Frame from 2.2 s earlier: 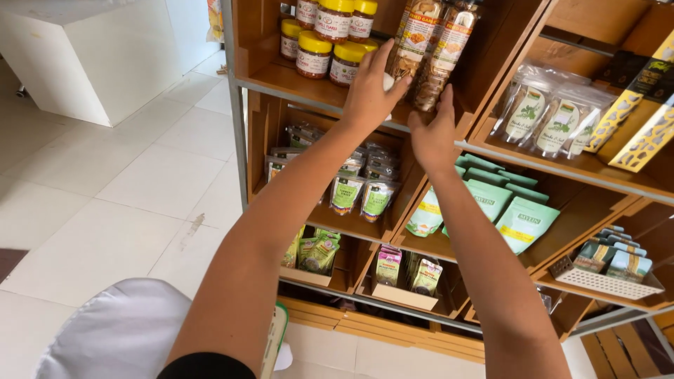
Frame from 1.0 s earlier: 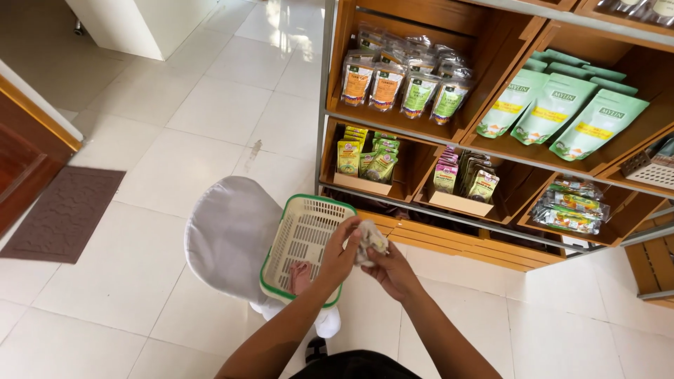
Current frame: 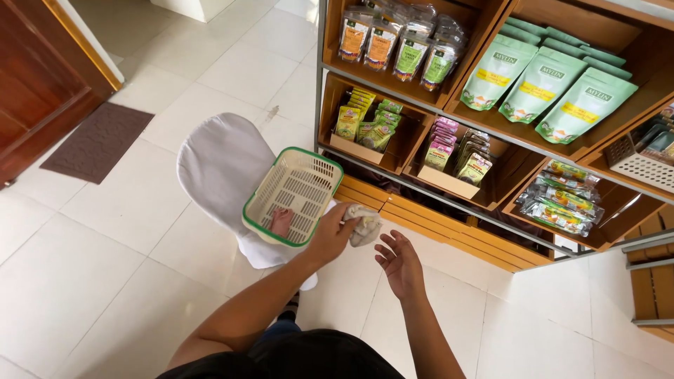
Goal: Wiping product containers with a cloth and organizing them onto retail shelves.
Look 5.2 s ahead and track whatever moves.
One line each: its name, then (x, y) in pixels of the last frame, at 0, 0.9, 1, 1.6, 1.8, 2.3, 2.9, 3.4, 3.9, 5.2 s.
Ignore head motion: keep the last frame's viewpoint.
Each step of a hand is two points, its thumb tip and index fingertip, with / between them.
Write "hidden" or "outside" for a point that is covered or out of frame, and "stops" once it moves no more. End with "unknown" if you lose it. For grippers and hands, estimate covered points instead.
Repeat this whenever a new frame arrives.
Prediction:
crumpled off-white cloth: (362, 224) (364, 214) (346, 201) (277, 181) (275, 185) (279, 172) (298, 179) (306, 186) (289, 180) (214, 160)
left hand: (356, 218)/(358, 207) (339, 222)/(359, 218) (314, 204)/(332, 205) (241, 155)/(246, 158) (239, 158)/(245, 160) (254, 158)/(260, 160) (271, 172)/(277, 175) (279, 181)/(285, 182) (261, 169)/(270, 172) (189, 137)/(202, 136)
right hand: (401, 237)/(394, 232) (376, 215)/(383, 206) (357, 203)/(367, 194) (284, 189)/(293, 175) (285, 187)/(290, 176) (297, 179)/(299, 171) (306, 199)/(317, 181) (316, 207)/(324, 190) (303, 202)/(311, 188) (231, 162)/(231, 159)

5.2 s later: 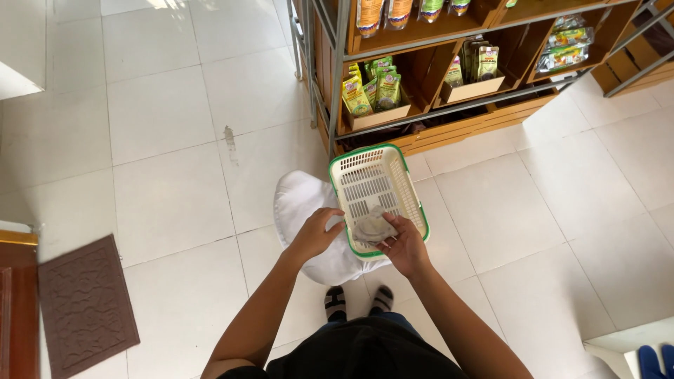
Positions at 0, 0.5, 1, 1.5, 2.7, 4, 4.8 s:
crumpled off-white cloth: (373, 226) (393, 231) (403, 234) (342, 231) (343, 241) (483, 209) (482, 192)
chair with white cover: (311, 226) (315, 225) (317, 231) (309, 237) (332, 219) (442, 192) (439, 180)
white basket with green rim: (377, 198) (380, 198) (378, 200) (369, 198) (394, 194) (484, 161) (485, 155)
left hand: (343, 225)/(344, 215) (362, 230)/(360, 221) (351, 219)/(347, 208) (298, 209)/(292, 197) (333, 195)/(334, 196) (473, 160)/(463, 165) (485, 164)/(478, 166)
right hand: (400, 215)/(385, 213) (419, 217)/(404, 214) (432, 226)/(417, 221) (367, 224)/(357, 220) (365, 236)/(358, 232) (512, 206)/(497, 202) (498, 180)/(486, 183)

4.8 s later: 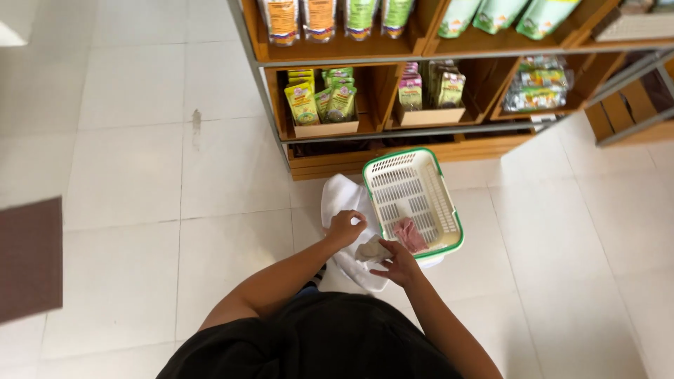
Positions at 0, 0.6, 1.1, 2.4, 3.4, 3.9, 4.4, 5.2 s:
crumpled off-white cloth: (371, 249) (386, 241) (390, 234) (492, 219) (559, 166) (601, 133) (624, 88) (657, 33)
chair with white cover: (348, 221) (347, 226) (355, 227) (441, 197) (441, 170) stops
white basket with green rim: (412, 202) (409, 205) (410, 200) (490, 176) (496, 167) stops
left hand: (365, 224)/(365, 223) (377, 227)/(372, 226) (354, 218)/(346, 211) (453, 156)/(439, 158) (565, 156)/(557, 155) (601, 136)/(589, 125) (646, 96)/(648, 83) (625, 86)/(623, 77)
right hand: (388, 241)/(379, 240) (403, 229)/(393, 228) (408, 226)/(399, 222) (521, 213)/(505, 209) (588, 160)/(570, 157) (639, 124)/(620, 120) (636, 97)/(616, 95) (673, 37)/outside

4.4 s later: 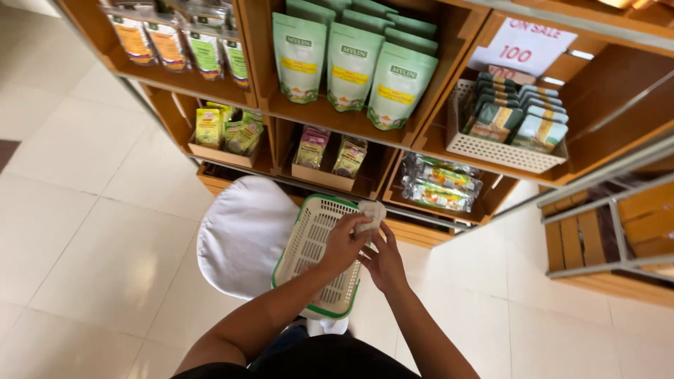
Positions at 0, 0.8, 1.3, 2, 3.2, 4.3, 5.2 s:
crumpled off-white cloth: (370, 217) (440, 178) (421, 149) (428, 144) stops
mint green Mylin pouch: (399, 88) (399, 88) (399, 88) (399, 88) (399, 88) (380, 91) (368, 193)
left hand: (366, 233)/(371, 219) (377, 216)/(381, 206) (418, 219)/(417, 212) (424, 213)/(423, 206) (365, 171)/(367, 160) (349, 187)/(349, 180) (341, 194)/(343, 190)
right hand: (376, 231)/(379, 223) (452, 185)/(452, 174) (424, 164)/(429, 141) (431, 182)/(426, 166) (394, 117)/(415, 111) (396, 93)/(397, 94) (392, 180)/(393, 180)

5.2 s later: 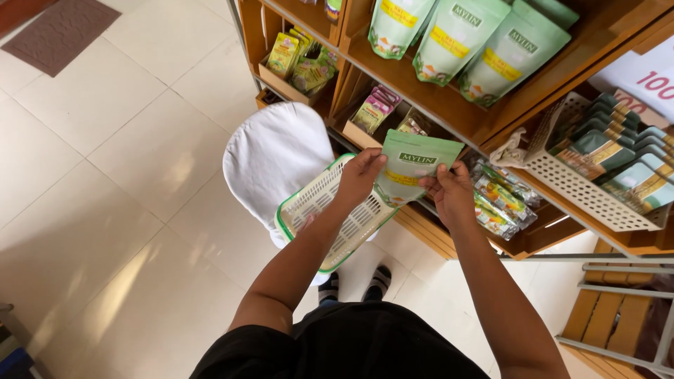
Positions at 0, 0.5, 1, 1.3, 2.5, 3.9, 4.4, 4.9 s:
mint green Mylin pouch: (413, 168) (369, 203) (348, 214) (334, 200) (339, 190) stops
mint green Mylin pouch: (455, 38) (455, 38) (455, 38) (455, 38) (455, 38) (455, 38) (432, 25) (445, 44)
left hand: (385, 159)/(388, 156) (345, 198)/(346, 193) (325, 210)/(324, 207) (315, 196)/(315, 194) (332, 171)/(338, 162) (397, 110)/(399, 100) (389, 98)/(393, 91) (392, 115)/(396, 109)
right hand: (444, 165)/(445, 166) (396, 195)/(395, 194) (365, 206)/(365, 207) (351, 191)/(350, 189) (345, 180)/(343, 174) (468, 75)/(466, 70) (456, 19)/(460, 25) (479, 42)/(475, 46)

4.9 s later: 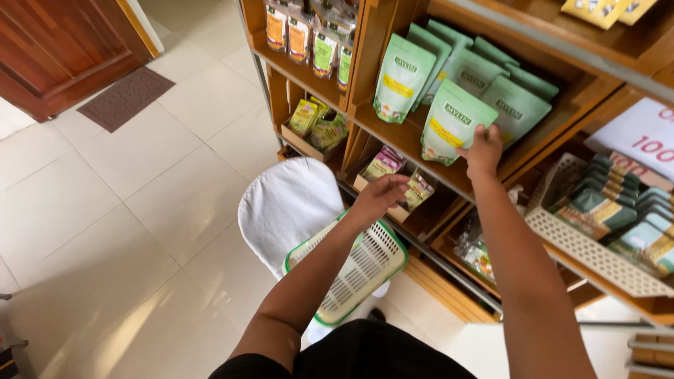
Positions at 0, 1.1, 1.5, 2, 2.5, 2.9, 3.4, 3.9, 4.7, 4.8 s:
mint green Mylin pouch: (454, 124) (389, 267) (382, 270) (379, 267) (359, 260) stops
mint green Mylin pouch: (401, 80) (401, 80) (401, 80) (401, 80) (401, 80) (401, 80) (401, 80) (401, 80) (395, 87) (400, 95)
left hand: (404, 188)/(409, 182) (371, 262)/(370, 263) (364, 268)/(365, 269) (363, 274)/(366, 271) (365, 270)/(366, 263) (370, 234)/(372, 228) (368, 205)/(375, 193) (376, 149)/(374, 135) (371, 150)/(371, 142) (371, 153)/(372, 145)
right hand: (484, 124)/(481, 127) (408, 263)/(409, 260) (398, 262)/(398, 260) (394, 259)/(395, 250) (387, 267)/(385, 260) (408, 253)/(406, 245) (420, 209)/(417, 205) (426, 124)/(427, 122) (412, 83)/(415, 85) (423, 87)/(424, 86)

